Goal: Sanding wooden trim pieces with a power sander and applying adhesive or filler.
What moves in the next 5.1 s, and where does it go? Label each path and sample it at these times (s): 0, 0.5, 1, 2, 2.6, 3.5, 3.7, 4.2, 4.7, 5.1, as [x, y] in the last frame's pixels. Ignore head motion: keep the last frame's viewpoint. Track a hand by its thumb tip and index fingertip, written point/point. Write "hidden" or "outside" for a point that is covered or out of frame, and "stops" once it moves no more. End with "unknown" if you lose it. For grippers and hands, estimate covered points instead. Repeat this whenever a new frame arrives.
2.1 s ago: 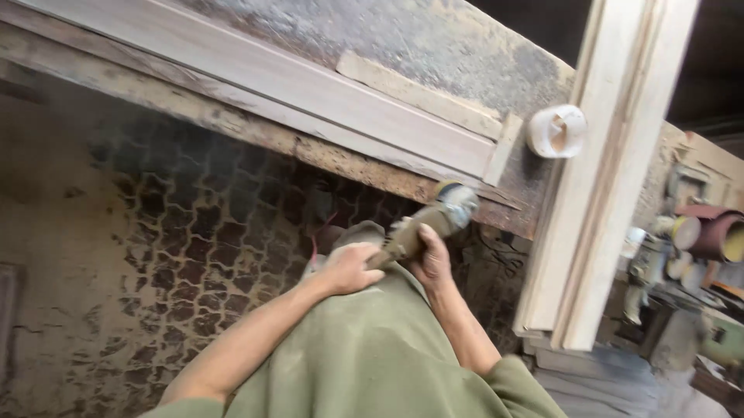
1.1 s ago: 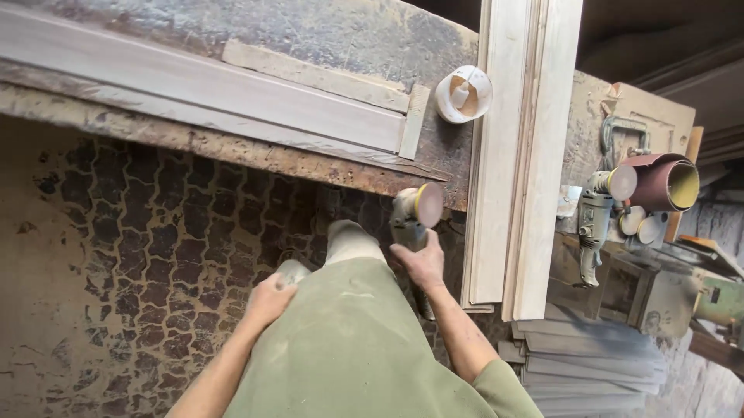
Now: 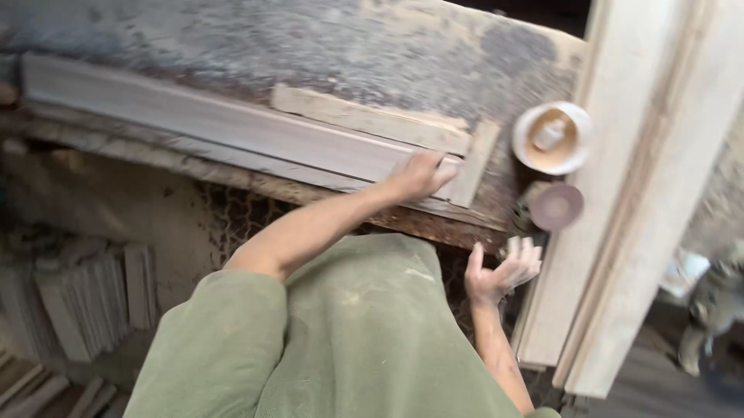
long pale wooden trim board: [238, 130] [258, 126] [221, 129] [107, 149] [24, 60] hidden hidden hidden hidden hidden
long pale wooden trim board: [680, 174] [680, 174] [680, 174] [680, 174] [680, 174] [680, 174] [680, 174] [680, 174] [680, 174] [679, 204]
left hand: [450, 175]/[438, 163] [224, 131]/[213, 118] [168, 122]/[159, 109] outside outside outside [103, 170]/[111, 152] [231, 207]/[239, 194] [304, 210]/[311, 189] [320, 241]/[311, 221]
right hand: [477, 242]/[517, 237] [319, 152]/[322, 120] [193, 190]/[212, 173] outside/[18, 178] [87, 171]/[110, 164] [216, 245]/[216, 251] [238, 247]/[245, 245] [262, 271]/[260, 269] [412, 328]/[424, 328] [577, 312]/[644, 323]

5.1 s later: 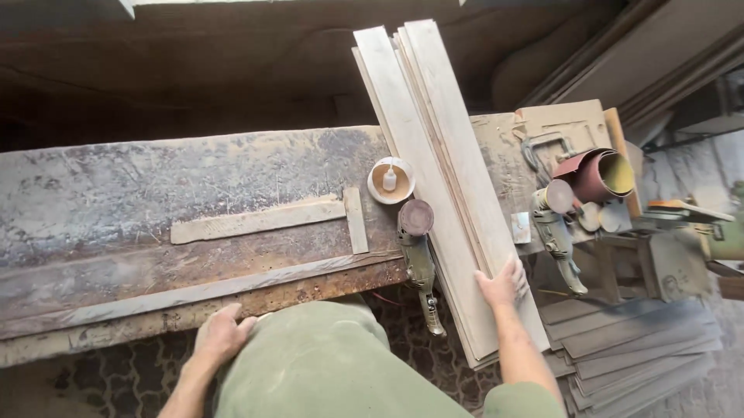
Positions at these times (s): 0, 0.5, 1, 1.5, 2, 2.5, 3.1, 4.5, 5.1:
long pale wooden trim board: [471, 174] [473, 183] [283, 254] [126, 276] [142, 280] [146, 281] [218, 259] stops
small white glue bottle with nozzle: [389, 179] [389, 179] [389, 179] [389, 179] [389, 179] [389, 179] [389, 179] [442, 150] [358, 242]
white plastic tub of sawdust: [391, 181] [391, 181] [391, 181] [391, 181] [391, 181] [391, 181] [391, 181] [404, 158] [406, 180]
left hand: [254, 319]/[240, 310] [288, 321]/[279, 321] [264, 278]/[277, 274] [137, 290]/[143, 298] [101, 306]/[104, 280] [100, 304]/[98, 289] [323, 286]/[318, 276] [414, 184]/[408, 187] [374, 242]/[363, 233]
right hand: [477, 274]/[513, 254] [486, 273]/[516, 249] [391, 319]/[386, 278] [244, 282]/[235, 263] [285, 298]/[295, 267] [300, 298]/[304, 284] [418, 205]/[424, 199] [447, 155]/[447, 151] [398, 192]/[402, 189]

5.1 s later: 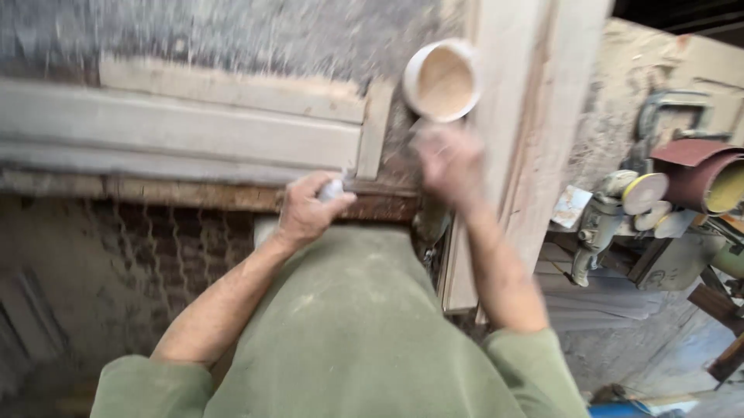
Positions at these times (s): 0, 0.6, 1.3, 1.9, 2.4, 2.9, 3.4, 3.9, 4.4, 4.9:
small white glue bottle with nozzle: [332, 189] [292, 203] [286, 210] [297, 211] [320, 200] [333, 199] [331, 203] [328, 202] [369, 195] [453, 82]
left hand: [354, 200]/[343, 180] [302, 214]/[295, 192] [302, 219]/[290, 199] [310, 218]/[301, 206] [327, 208]/[317, 203] [339, 208]/[328, 207] [337, 209]/[326, 211] [338, 212]/[330, 193] [359, 220]/[354, 214] [302, 229]/[291, 234]
right hand: [417, 135]/[425, 131] [451, 94]/[457, 103] [322, 201]/[349, 163] [309, 218]/[333, 179] [347, 239]/[357, 204] [349, 237]/[356, 203] [348, 236]/[356, 204] [345, 239]/[355, 211] [360, 202]/[366, 184] [503, 94]/[507, 84]

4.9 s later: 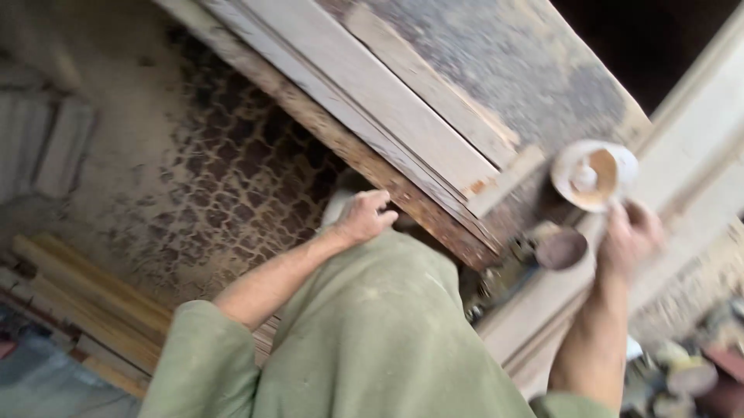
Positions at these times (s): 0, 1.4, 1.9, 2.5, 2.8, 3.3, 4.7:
angle grinder sander with yellow-rimmed disc: [517, 269] [285, 178] [374, 198] [425, 220] [413, 214] [421, 221] [388, 165]
left hand: [391, 214]/[379, 212] [261, 255]/[275, 236] [321, 228]/[309, 237] [357, 239]/[340, 247] [353, 240]/[336, 245] [360, 247]/[348, 246] [345, 211]/[331, 213]
right hand: [617, 211]/[624, 205] [286, 178]/[282, 154] [333, 196]/[355, 182] [379, 209]/[397, 199] [366, 203]/[386, 193] [378, 214]/[393, 208] [353, 173]/[368, 165]

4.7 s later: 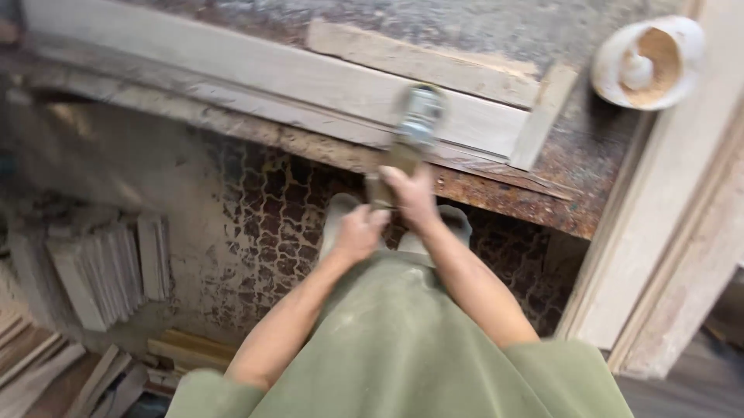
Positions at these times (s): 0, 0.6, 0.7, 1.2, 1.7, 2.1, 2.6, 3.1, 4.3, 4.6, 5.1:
angle grinder sander with yellow-rimmed disc: [408, 149] [284, 114] [204, 110] [218, 118] [440, 173] [239, 137] [319, 153] [197, 89] [267, 105] [280, 124] outside
left hand: [389, 214]/[377, 221] [262, 185]/[267, 193] [209, 183]/[220, 194] [217, 185]/[223, 208] [385, 223]/[376, 218] [227, 203]/[231, 215] [265, 207]/[276, 209] [146, 152]/[177, 167] [215, 164]/[232, 174] [195, 164]/[223, 170] [21, 139]/[52, 157]
right hand: [380, 173]/[391, 159] [248, 142]/[263, 130] [162, 137]/[186, 119] [185, 141]/[211, 124] [432, 181]/[430, 169] [212, 164]/[236, 147] [296, 158]/[305, 149] [197, 115]/[214, 101] [259, 121]/[267, 115] [303, 137]/[307, 129] outside

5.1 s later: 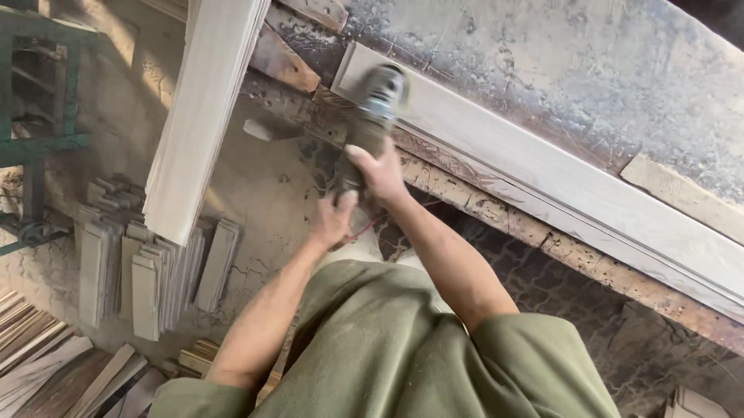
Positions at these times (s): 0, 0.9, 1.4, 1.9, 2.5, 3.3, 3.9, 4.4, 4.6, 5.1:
angle grinder sander with yellow-rimmed disc: [367, 128] [660, 275] [408, 160] [434, 182] [701, 385] [666, 406] [578, 369] [535, 319] [518, 293] [482, 270]
long pale wooden trim board: [546, 180] [546, 180] [546, 180] [546, 180] [546, 180] [546, 180] [509, 178] [439, 227] [359, 195] outside
left hand: [359, 196]/[357, 212] [621, 313]/[576, 298] [394, 221]/[383, 233] [418, 247]/[410, 277] [617, 396]/[603, 372] [528, 360]/[530, 329] [559, 193]/[536, 164] [466, 210]/[443, 217] [364, 182]/[345, 196] [169, 8]/[150, 13]
right hand: [343, 153]/[358, 135] [648, 273]/[625, 257] [384, 183]/[387, 170] [416, 213]/[422, 197] [687, 377]/[684, 367] [602, 417]/[632, 380] [543, 379]/[563, 365] [500, 332]/[514, 320] [483, 311]/[500, 301] [451, 291]/[468, 288]

